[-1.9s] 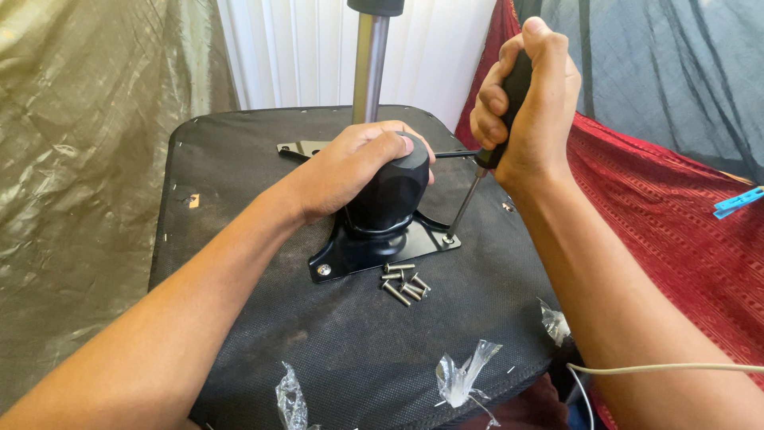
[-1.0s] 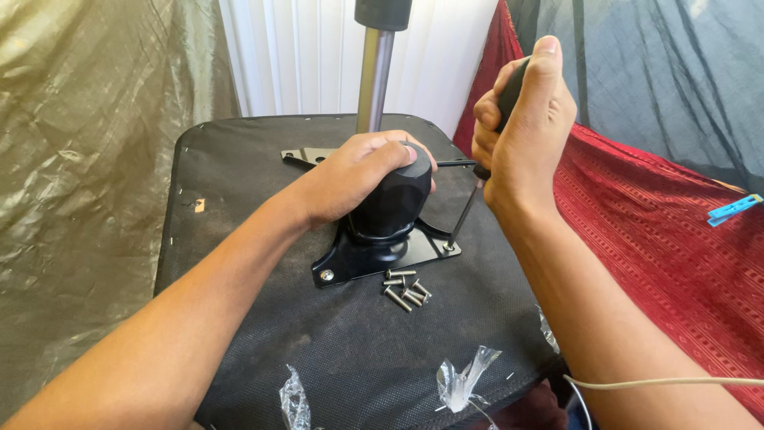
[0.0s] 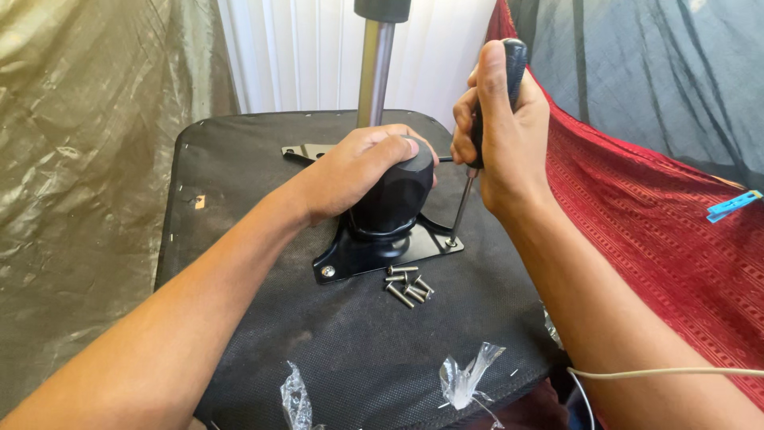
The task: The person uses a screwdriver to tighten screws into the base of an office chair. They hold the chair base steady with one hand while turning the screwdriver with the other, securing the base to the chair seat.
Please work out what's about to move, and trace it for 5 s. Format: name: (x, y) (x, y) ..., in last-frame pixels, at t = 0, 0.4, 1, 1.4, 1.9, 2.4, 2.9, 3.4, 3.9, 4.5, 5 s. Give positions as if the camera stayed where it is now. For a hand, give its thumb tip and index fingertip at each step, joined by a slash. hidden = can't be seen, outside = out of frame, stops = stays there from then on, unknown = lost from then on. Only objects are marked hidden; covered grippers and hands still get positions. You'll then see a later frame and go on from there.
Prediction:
black-handled screwdriver: (482, 143) (483, 116) (506, 156) (500, 151) (495, 146) (488, 147) (485, 155) (488, 157) (478, 158) (473, 156) (479, 154)
silver screw: hidden hidden hidden hidden hidden hidden (321, 216) (321, 216) (354, 209) (376, 153) (556, 208)
left hand: (411, 145)/(430, 169) (413, 146)/(432, 169) (412, 138)/(431, 170) (402, 122)/(413, 157) (440, 202)/(408, 160) (444, 209)/(412, 164) (277, 108)/(287, 119) (309, 199)/(316, 184) (319, 220)/(320, 203) (319, 163)/(327, 152) (461, 228)/(472, 227)
right hand: (503, 46)/(477, 86) (448, 112)/(472, 137) (465, 168)/(486, 169) (464, 160)/(485, 156) (462, 153)/(491, 148) (457, 155)/(480, 144) (453, 159)/(476, 152) (456, 161)/(480, 157) (448, 161)/(471, 151) (447, 155)/(467, 150) (451, 151)/(473, 154)

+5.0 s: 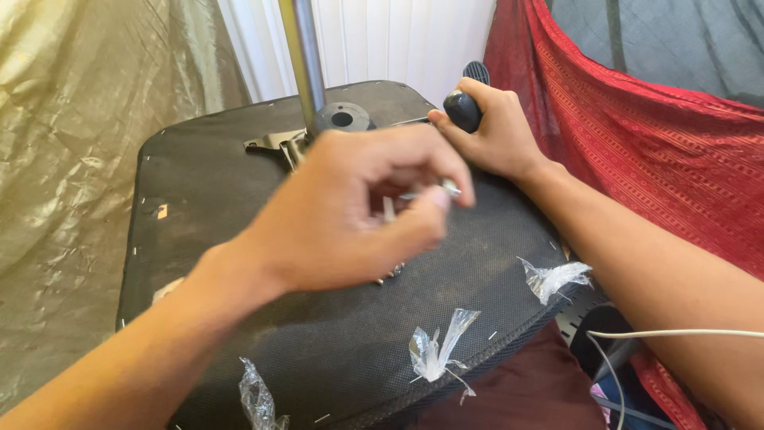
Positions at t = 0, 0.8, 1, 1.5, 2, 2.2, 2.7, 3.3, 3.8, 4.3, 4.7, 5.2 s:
black-handled screwdriver: (466, 113) (622, 105) (650, 103) (681, 73) (700, 70) (692, 70) (656, 69) (667, 67) (653, 70) (655, 71) (639, 71) (671, 62)
black office chair seat with base mechanism: (335, 239) (346, 227) stops
silver screw: (439, 190) (577, 189) (583, 196) stops
left hand: (419, 207)/(434, 203) (568, 194)/(561, 183) (572, 201)/(566, 191) (568, 212)/(572, 200) (565, 215)/(568, 201) (566, 215)/(567, 202) (577, 213)/(569, 205) (575, 213)/(564, 204) (571, 218)/(562, 201) (570, 217)/(568, 197) (570, 216)/(570, 202) (578, 214)/(561, 209)
right hand: (432, 115)/(459, 114) (583, 62)/(593, 83) (616, 55)/(625, 79) outside/(687, 21) outside/(727, 18) outside/(711, 20) outside/(657, 14) outside/(676, 16) outside/(649, 16) outside/(647, 16) outside/(645, 8) outside

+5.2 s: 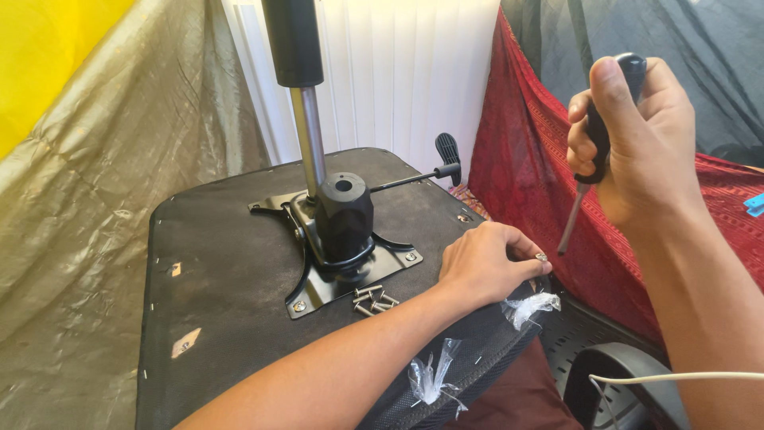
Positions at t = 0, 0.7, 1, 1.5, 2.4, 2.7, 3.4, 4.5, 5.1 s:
black-handled screwdriver: (598, 146) (567, 229) (567, 239) (569, 232) (564, 232) (566, 228) (561, 235) (573, 221) (594, 132)
left hand: (546, 266)/(533, 260) (532, 267)/(509, 219) (532, 265)/(514, 227) (542, 272)/(517, 231) (509, 245)/(515, 226) (509, 245)/(517, 229) (516, 250)/(520, 234) (530, 263)/(525, 242) (539, 262)/(536, 246)
right hand: (599, 70)/(600, 83) (535, 263)/(533, 254) (521, 271)/(539, 265) (531, 266)/(530, 261) (521, 259)/(542, 260) (522, 261)/(536, 257) (515, 260)/(556, 267) (522, 239)/(557, 242) (586, 42)/(580, 86)

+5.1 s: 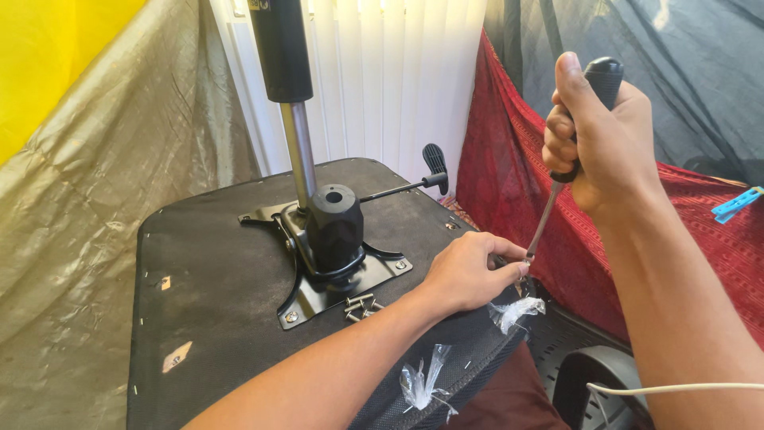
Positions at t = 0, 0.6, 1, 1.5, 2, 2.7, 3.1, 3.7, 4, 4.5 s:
black-handled screwdriver: (577, 146) (568, 161) (567, 162) (565, 162) (557, 159) (575, 161) (564, 161) (552, 163) stops
left hand: (528, 270)/(525, 255) (531, 273)/(523, 259) (530, 271)/(526, 258) (528, 271)/(527, 257) (530, 272)/(526, 256) (525, 270)/(528, 257) (525, 269)/(528, 258) (512, 270)/(528, 258) (510, 270)/(528, 258) (491, 253)/(511, 237)
right hand: (567, 61)/(562, 102) (554, 85)/(556, 122) (556, 85)/(557, 121) (583, 66)/(557, 116) (595, 69)/(548, 115) (592, 78)/(593, 105) (610, 85)/(564, 100) (575, 94)/(552, 97) (556, 102)/(577, 98) (587, 92)/(557, 98)

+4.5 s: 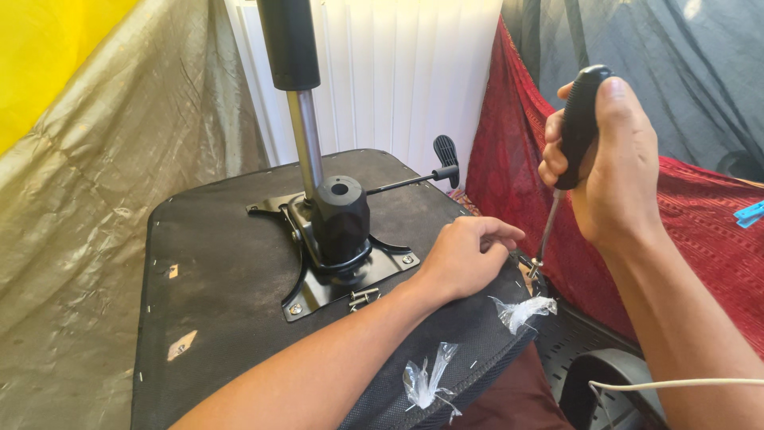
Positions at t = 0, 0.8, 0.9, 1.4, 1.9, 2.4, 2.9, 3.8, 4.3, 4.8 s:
black-handled screwdriver: (571, 158) (571, 161) (575, 163) (579, 168) (586, 165) (591, 170) (594, 171) (597, 166) (591, 163) (590, 154)
silver screw: (536, 268) (537, 272) (539, 273) (548, 281) (548, 281) (548, 283) (548, 282) (545, 277) (543, 273) (540, 266)
left hand: (499, 250)/(519, 234) (525, 283)/(533, 264) (527, 291)/(536, 266) (541, 302)/(542, 280) (540, 304)/(542, 282) (535, 290)/(538, 280) (535, 289)/(539, 280) (533, 284)/(538, 274) (532, 281)/(537, 270) (529, 276)/(532, 266)
right hand: (608, 86)/(575, 92) (629, 80)/(557, 112) (635, 79)/(565, 120) (640, 89)/(572, 128) (647, 91)/(578, 126) (645, 97)/(586, 122) (647, 97)/(604, 121) (652, 100)/(603, 122) (639, 98)/(597, 111) (644, 97)/(593, 112)

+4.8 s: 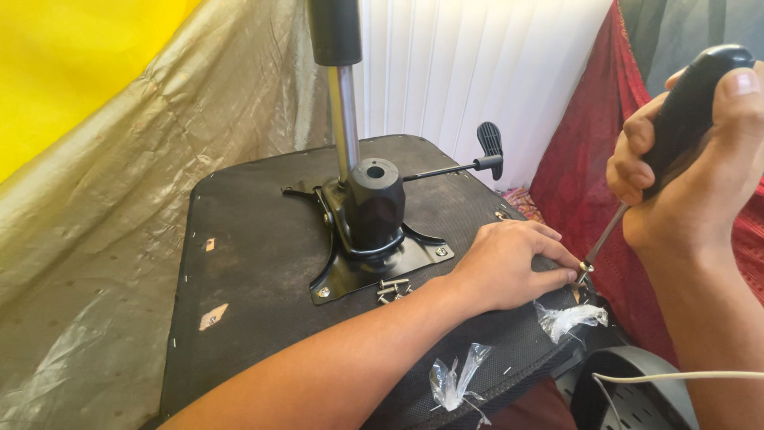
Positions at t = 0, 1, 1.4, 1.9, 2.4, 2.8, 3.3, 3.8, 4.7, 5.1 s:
black-handled screwdriver: (664, 153) (678, 153) (672, 158) (682, 156) (648, 168) (647, 168) (697, 147) (663, 171) (656, 176) (643, 177)
silver screw: (584, 271) (582, 271) (585, 276) (588, 278) (580, 278) (579, 281) (583, 277) (583, 280) (585, 282) (578, 287)
left hand: (570, 280)/(574, 270) (570, 278)/(575, 269) (574, 283)/(579, 274) (575, 284)/(579, 274) (568, 284)/(572, 275) (569, 287)/(572, 278) (581, 294)/(568, 279) (578, 288)/(570, 281) (593, 325)/(564, 287) (554, 365)/(558, 280)
right hand: (745, 89)/(673, 105) outside/(677, 112) outside/(667, 123) outside/(682, 123) (731, 89)/(656, 110) (667, 97)/(677, 106) outside/(716, 83) (759, 86)/(653, 125) (742, 87)/(660, 115) (724, 88)/(640, 118)

